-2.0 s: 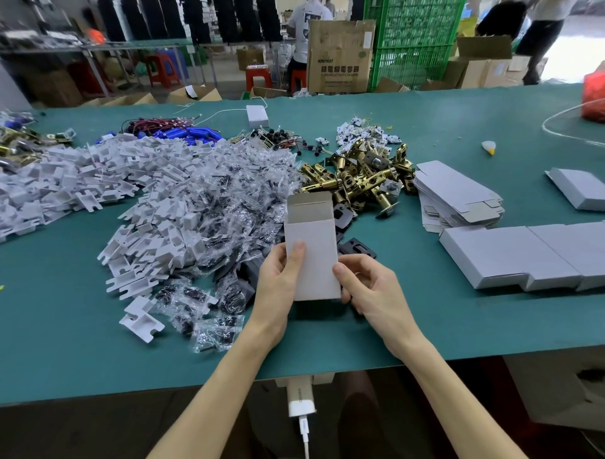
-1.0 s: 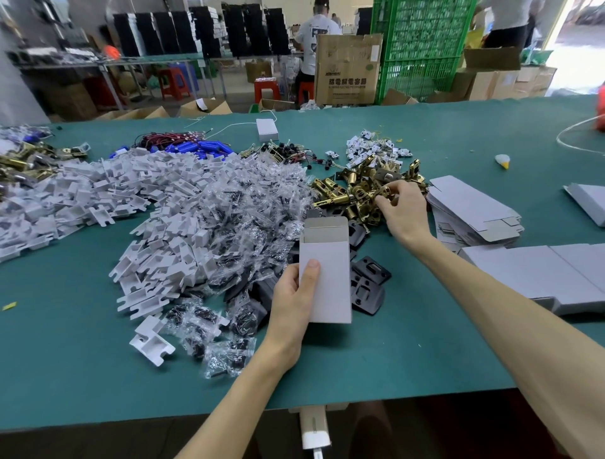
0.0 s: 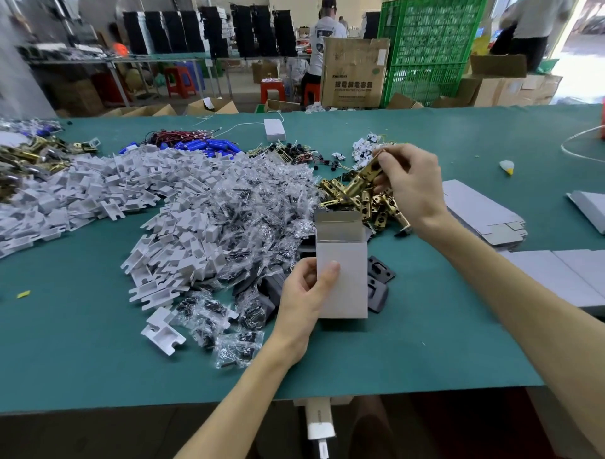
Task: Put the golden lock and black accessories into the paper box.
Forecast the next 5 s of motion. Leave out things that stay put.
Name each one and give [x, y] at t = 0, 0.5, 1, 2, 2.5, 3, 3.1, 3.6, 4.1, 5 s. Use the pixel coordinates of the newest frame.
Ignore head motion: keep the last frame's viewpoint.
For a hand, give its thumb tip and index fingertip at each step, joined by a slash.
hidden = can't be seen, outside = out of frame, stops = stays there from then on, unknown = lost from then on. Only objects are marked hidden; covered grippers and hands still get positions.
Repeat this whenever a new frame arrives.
white paper box: [342, 272] [347, 273] [348, 274] [349, 285] [348, 292] [348, 296] [348, 295] [351, 293] [351, 293] [357, 287]
golden lock latch: [365, 177] [358, 202] [349, 231] hidden hidden hidden hidden hidden hidden hidden
left hand: [334, 263]/[333, 262] [341, 266]/[339, 261] [342, 268]/[341, 259] [342, 274]/[343, 263] [346, 276]/[345, 261] [343, 281]/[341, 263] [343, 283]/[342, 265] [344, 284]/[343, 267] [345, 286]/[343, 267] [353, 284]/[348, 268]
right hand: [384, 156]/[376, 155] [382, 168]/[369, 162] [352, 211]/[345, 203] [338, 246]/[334, 250] [315, 277]/[344, 266] [311, 289]/[338, 265] [315, 285]/[342, 268] [314, 291]/[351, 279] [321, 294]/[351, 283] [320, 249]/[348, 245]

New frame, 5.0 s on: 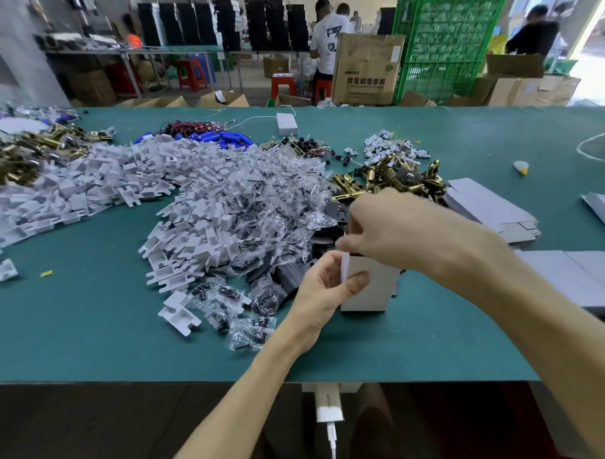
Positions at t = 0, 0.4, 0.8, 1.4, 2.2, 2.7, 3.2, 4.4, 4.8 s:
white paper box: [369, 278] [370, 273] [372, 259] [374, 252] [367, 269] [368, 270] [352, 260] stops
small white plastic piece: hidden hidden [224, 229] [265, 216] hidden hidden hidden hidden hidden
black strike plate: hidden hidden hidden hidden hidden hidden [394, 264] [391, 263] [410, 272]
left hand: [365, 274]/[360, 259] [367, 279]/[361, 267] [351, 290]/[350, 282] [353, 285]/[351, 270] [368, 281]/[362, 261] [368, 281]/[363, 262] [354, 267]/[348, 253] [354, 270]/[348, 256] [358, 271]/[349, 256]
right hand: [335, 239]/[363, 236] [325, 197]/[333, 197] [225, 245]/[222, 220] [263, 220]/[259, 201] [380, 242]/[397, 240] [392, 225]/[395, 232] [385, 265]/[387, 257] [401, 271]/[398, 264] [408, 265]/[412, 273]

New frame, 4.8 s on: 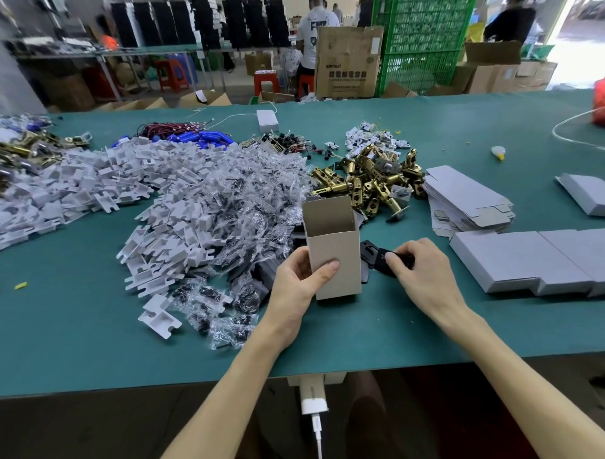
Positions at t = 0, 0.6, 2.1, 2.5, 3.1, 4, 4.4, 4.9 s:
black strike plate: [389, 261] [383, 189] [331, 223] [332, 228] hidden hidden hidden hidden
left hand: [337, 263]/[328, 249] [336, 263]/[331, 248] [339, 264]/[334, 251] [338, 263]/[334, 252] [339, 266]/[334, 252] [342, 269]/[338, 256] [343, 268]/[340, 255] [336, 267]/[333, 253]
right hand: [388, 254]/[392, 262] [395, 171]/[395, 184] [332, 208]/[334, 211] [334, 211]/[335, 218] [351, 227]/[338, 241] [325, 248]/[346, 253] [326, 252]/[351, 257] [332, 200]/[341, 213]

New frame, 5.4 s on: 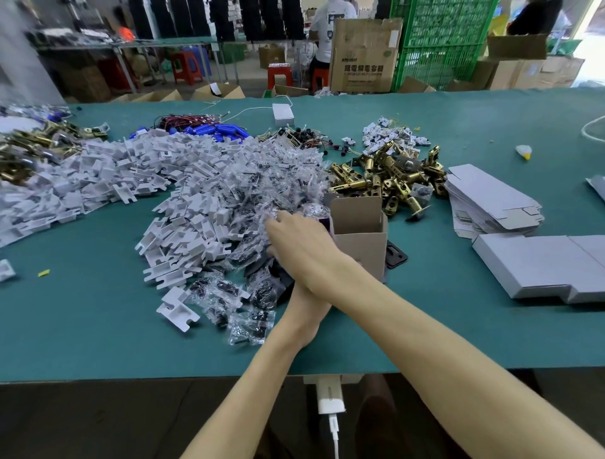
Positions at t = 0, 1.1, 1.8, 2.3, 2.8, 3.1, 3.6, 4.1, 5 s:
white paper box: [360, 244] [356, 279] [357, 255] [357, 254] [357, 255] [355, 255] [356, 256] [358, 255] [361, 263]
small clear bag of black screws: [268, 220] [302, 195] [360, 219] hidden hidden hidden hidden hidden hidden
left hand: [352, 273]/[345, 267] [359, 267]/[351, 262] [359, 261]/[354, 249] [359, 262]/[353, 250] [359, 264]/[353, 252] [359, 264]/[355, 251] [361, 265]/[354, 249] [354, 256]/[327, 219] [336, 220]/[339, 231]
right hand: [281, 238]/[274, 227] [319, 188]/[316, 186] [366, 210]/[365, 204] [361, 216]/[358, 228] [365, 224]/[363, 232] [358, 242]/[366, 232] [363, 236]/[366, 236] [377, 236]/[383, 208] [373, 249]/[374, 234]

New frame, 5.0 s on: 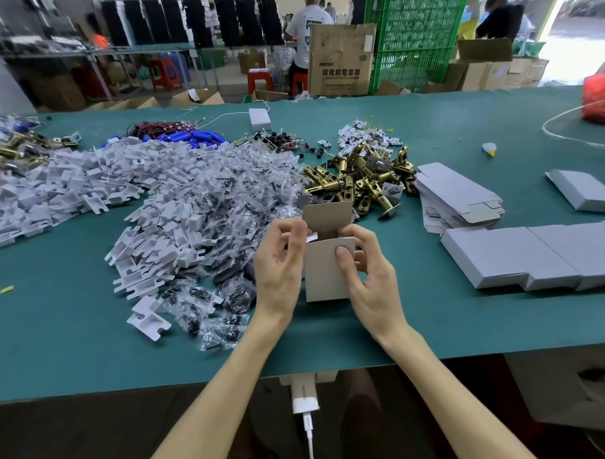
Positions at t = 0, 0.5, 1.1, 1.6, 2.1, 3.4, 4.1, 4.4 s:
left hand: [300, 221]/[307, 231] [316, 216]/[306, 212] [313, 223]/[327, 213] [319, 236]/[331, 224] [325, 238]/[330, 228] [331, 238]/[333, 231] [325, 243]/[328, 231] [324, 243]/[327, 232]
right hand: [340, 248]/[341, 233] [340, 247]/[343, 227] [342, 249]/[345, 225] [343, 249]/[347, 228] [351, 244]/[345, 224] [359, 239]/[348, 223] stops

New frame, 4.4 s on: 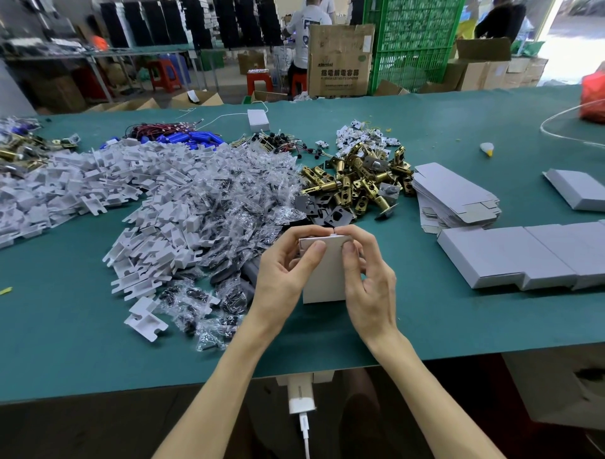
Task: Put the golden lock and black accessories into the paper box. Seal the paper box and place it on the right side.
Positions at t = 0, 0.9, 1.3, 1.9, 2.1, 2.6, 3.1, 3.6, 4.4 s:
white paper box: [325, 270] [327, 269] [326, 270] [327, 269] [326, 268] [323, 267] [314, 254] [377, 268] [431, 265]
left hand: [319, 243]/[323, 233] [323, 245]/[327, 232] [316, 240]/[328, 238] [316, 235]/[327, 238] [316, 237]/[322, 231] [312, 239]/[325, 243] [303, 250]/[305, 243] [319, 272]/[331, 267] [320, 279]/[332, 276]
right hand: [350, 239]/[341, 225] [350, 242]/[341, 227] [351, 243]/[340, 231] [346, 247]/[338, 236] [344, 249]/[338, 235] [337, 250]/[331, 230] [300, 278]/[324, 222] [368, 289]/[386, 247] [373, 269]/[377, 239]

